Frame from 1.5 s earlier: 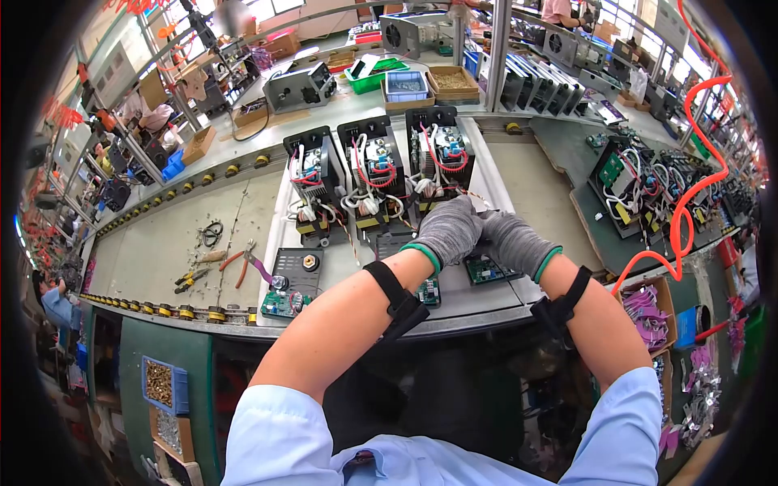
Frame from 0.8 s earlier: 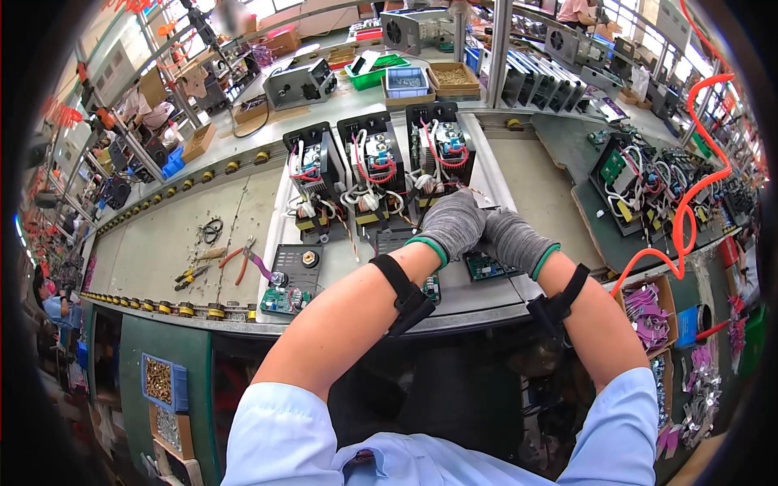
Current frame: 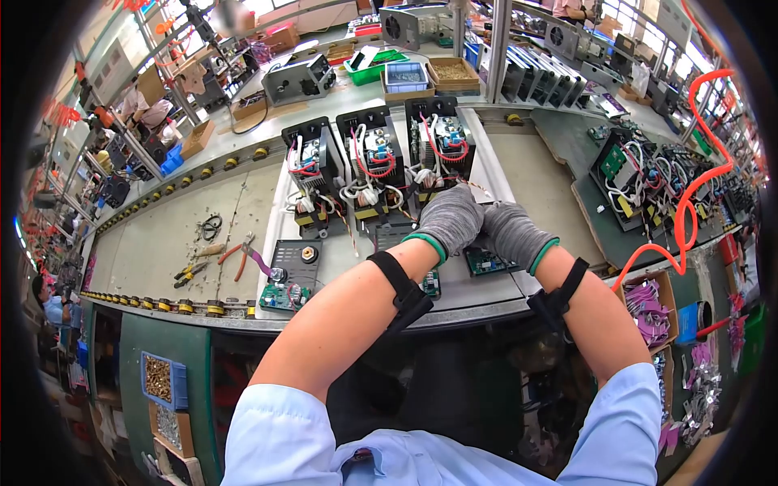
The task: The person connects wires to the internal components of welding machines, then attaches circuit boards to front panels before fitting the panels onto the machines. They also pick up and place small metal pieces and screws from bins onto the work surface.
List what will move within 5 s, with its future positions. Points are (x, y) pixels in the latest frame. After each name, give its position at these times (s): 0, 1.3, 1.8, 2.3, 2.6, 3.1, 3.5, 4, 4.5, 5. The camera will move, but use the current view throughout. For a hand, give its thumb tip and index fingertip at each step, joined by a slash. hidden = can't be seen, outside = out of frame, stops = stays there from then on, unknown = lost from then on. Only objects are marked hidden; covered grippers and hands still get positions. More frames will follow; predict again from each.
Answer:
black front panel with circuit board: (486, 256) (495, 255) (495, 256) (490, 258) (491, 258) (491, 258) (497, 248) (512, 252) stops
left hand: (472, 208)/(464, 204) (478, 213)/(464, 206) (478, 212)/(468, 209) (476, 214)/(466, 210) (477, 214)/(468, 210) (473, 213)/(464, 209) (475, 217)/(466, 211) (517, 258)/(520, 243) (525, 234)/(507, 225) (522, 236)/(488, 209)
right hand: (467, 241)/(471, 227) (474, 244)/(477, 222) (472, 249)/(477, 225) (477, 247)/(482, 223) (469, 249)/(480, 228) (470, 246)/(477, 228) (489, 239)/(501, 217) (517, 220)/(534, 209) (576, 366)/(584, 348) (628, 429)/(632, 420)

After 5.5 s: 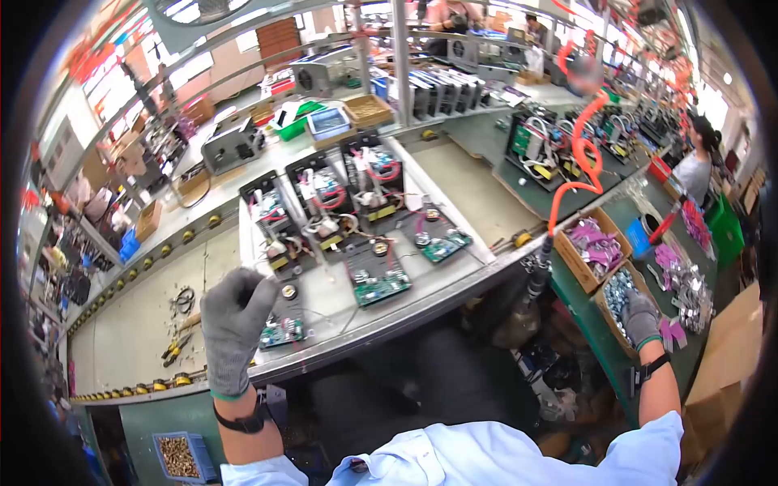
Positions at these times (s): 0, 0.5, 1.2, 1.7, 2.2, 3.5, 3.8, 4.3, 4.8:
left hand: (272, 282)/(268, 293) (235, 325)/(236, 332) (274, 335)/(276, 337) (295, 321)/(292, 314) (281, 337)/(277, 334) (396, 236)/(385, 235) (406, 232)/(398, 232) (410, 249)/(406, 245) (408, 248)/(400, 249)
right hand: (627, 311)/(629, 296) (648, 292)/(644, 293) (657, 284)/(647, 280) (487, 235)/(487, 235) (461, 252)/(460, 250) (400, 243)/(402, 241) (406, 245)/(404, 241) (428, 234)/(419, 233) (423, 241)/(416, 241)

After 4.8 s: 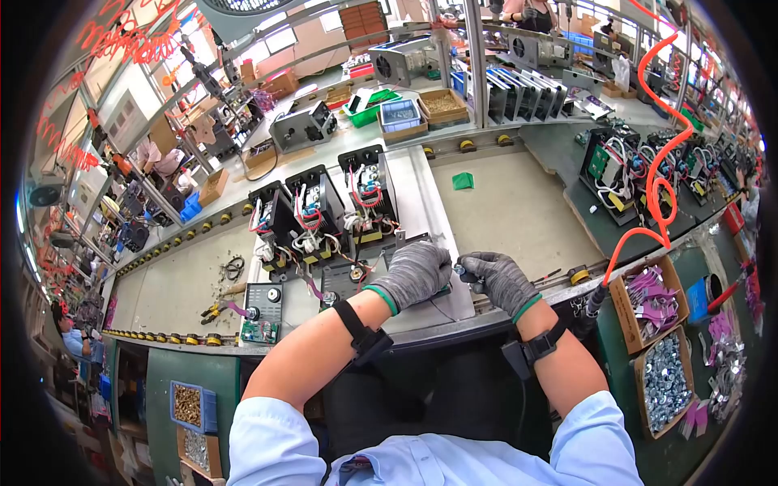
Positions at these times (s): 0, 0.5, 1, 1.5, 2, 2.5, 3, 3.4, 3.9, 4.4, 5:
black front panel with circuit board: (413, 261) (413, 261) (413, 261) (462, 249) (410, 192) (281, 180) (275, 210) (285, 216) (269, 212) (263, 195) (274, 201)
handful of silver screws: (468, 277) (470, 278) (475, 275) (492, 274) (473, 246) (389, 223) hidden hidden hidden hidden hidden
left hand: (448, 268)/(440, 267) (439, 251)/(431, 245) (401, 315)/(396, 259) (436, 290)/(437, 249) (399, 230)/(408, 196) (318, 170)/(326, 174) (329, 213)/(321, 206) (347, 225)/(342, 217) (313, 223)/(311, 214) (318, 190)/(318, 189) (324, 197)/(327, 196)
right hand: (466, 262)/(460, 261) (467, 272)/(462, 269) (479, 267)/(472, 265) (484, 262)/(476, 263) (481, 227)/(455, 227) (378, 206)/(376, 204) (374, 248)/(374, 245) (377, 274)/(377, 272) (350, 263)/(349, 265) (353, 223)/(349, 220) (355, 223)/(353, 221)

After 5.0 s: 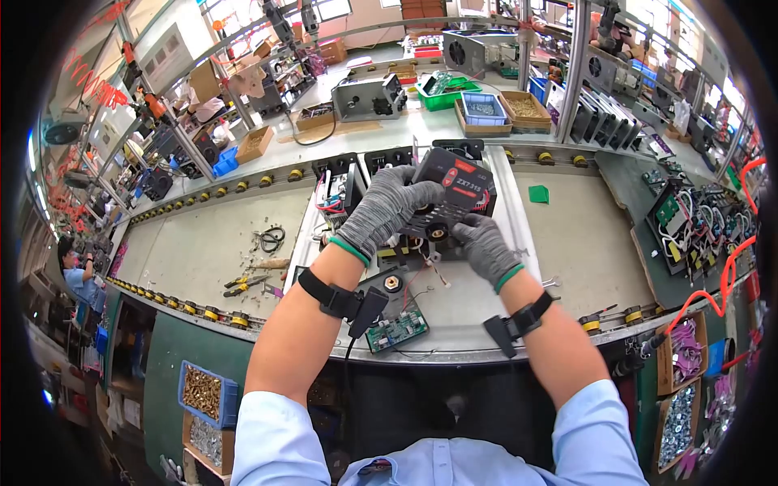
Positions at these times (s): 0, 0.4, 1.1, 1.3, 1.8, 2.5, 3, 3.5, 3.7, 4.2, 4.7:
black front panel with circuit board: (445, 200) (472, 226) (465, 247) (462, 246) (456, 249) (459, 259) (463, 260) stops
left hand: (443, 192)/(437, 190) (470, 218)/(464, 218) (462, 245)/(447, 237) (461, 244)/(448, 236) (452, 232)/(451, 233) (448, 239)/(448, 245) (453, 242)/(450, 250) (453, 245)/(451, 254) (451, 245)/(451, 254) (449, 242)/(454, 251) (453, 241)/(456, 250)
right hand: (452, 225)/(448, 220) (489, 255)/(483, 251) (471, 279)/(466, 275) (472, 276)/(467, 275) (487, 275)/(483, 283) (500, 280)/(486, 278) (498, 278)/(490, 281) (492, 275)/(479, 276) (494, 272)/(484, 280) (495, 262)/(486, 273) (504, 270)/(493, 280)

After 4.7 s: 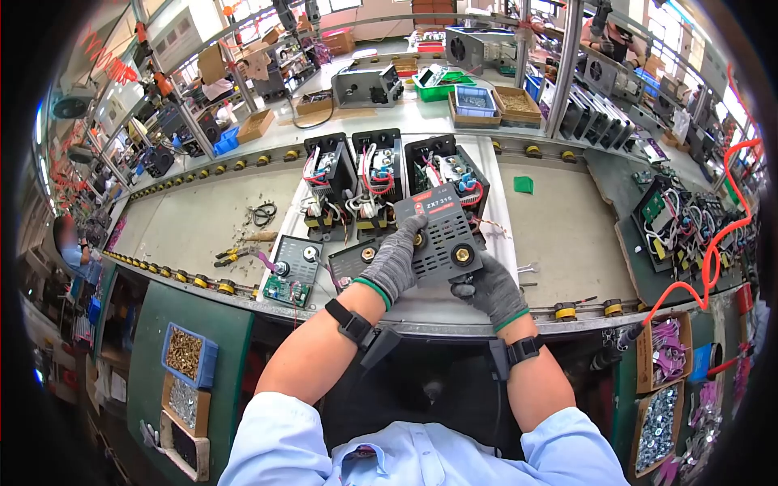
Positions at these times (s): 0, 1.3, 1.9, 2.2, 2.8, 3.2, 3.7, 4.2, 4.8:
left hand: (425, 213)/(430, 224) (424, 215)/(425, 226) (420, 215)/(424, 223) (424, 215)/(426, 223) (422, 216)/(427, 221) (421, 216)/(424, 222) (419, 213)/(421, 216) (422, 231)/(428, 226) (448, 250)/(442, 234)
right hand: (475, 246)/(463, 254) (467, 248)/(461, 254) (464, 251)/(456, 255) (468, 248)/(455, 247) (468, 243)/(462, 257) (470, 245)/(456, 256) (469, 237)/(460, 243) (491, 241)/(493, 236) (461, 160)/(478, 170)

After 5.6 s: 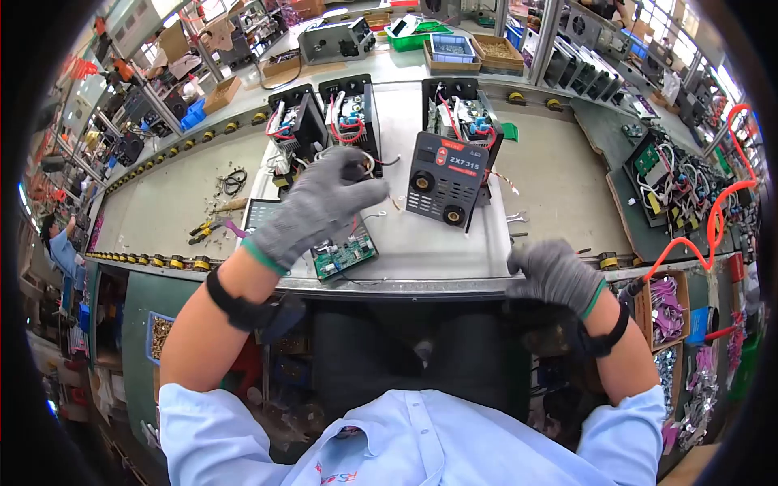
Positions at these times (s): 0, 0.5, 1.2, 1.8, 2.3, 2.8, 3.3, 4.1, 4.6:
black front panel with circuit board: (338, 243) (338, 243) (338, 243) (338, 243) (338, 243) (338, 243) (338, 243) (357, 239) (379, 251)
left hand: (385, 190)/(366, 163) (279, 239)/(278, 223) (308, 278)/(310, 263) (330, 221)/(324, 216) (370, 225)/(358, 219) (375, 240)/(375, 231) (374, 246)/(374, 238) (301, 273)/(283, 230) (366, 282)/(352, 240)
right hand: (514, 288)/(523, 270) (408, 301)/(421, 286) (424, 271)/(417, 270) (424, 311)/(421, 313) (430, 294)/(425, 296) (425, 230)/(421, 231) (391, 224)/(387, 218) (423, 226)/(422, 223) (411, 232)/(411, 232)

